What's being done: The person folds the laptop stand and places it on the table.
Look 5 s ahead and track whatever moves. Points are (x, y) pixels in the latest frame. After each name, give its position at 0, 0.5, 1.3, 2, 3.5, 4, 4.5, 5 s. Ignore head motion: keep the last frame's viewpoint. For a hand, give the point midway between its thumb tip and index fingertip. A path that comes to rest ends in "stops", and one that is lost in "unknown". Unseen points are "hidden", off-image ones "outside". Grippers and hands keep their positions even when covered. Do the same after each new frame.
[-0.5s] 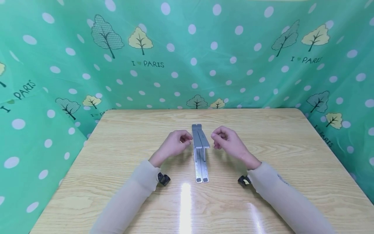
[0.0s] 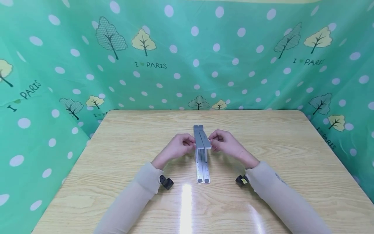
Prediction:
right hand: (208, 141) (206, 145) stops

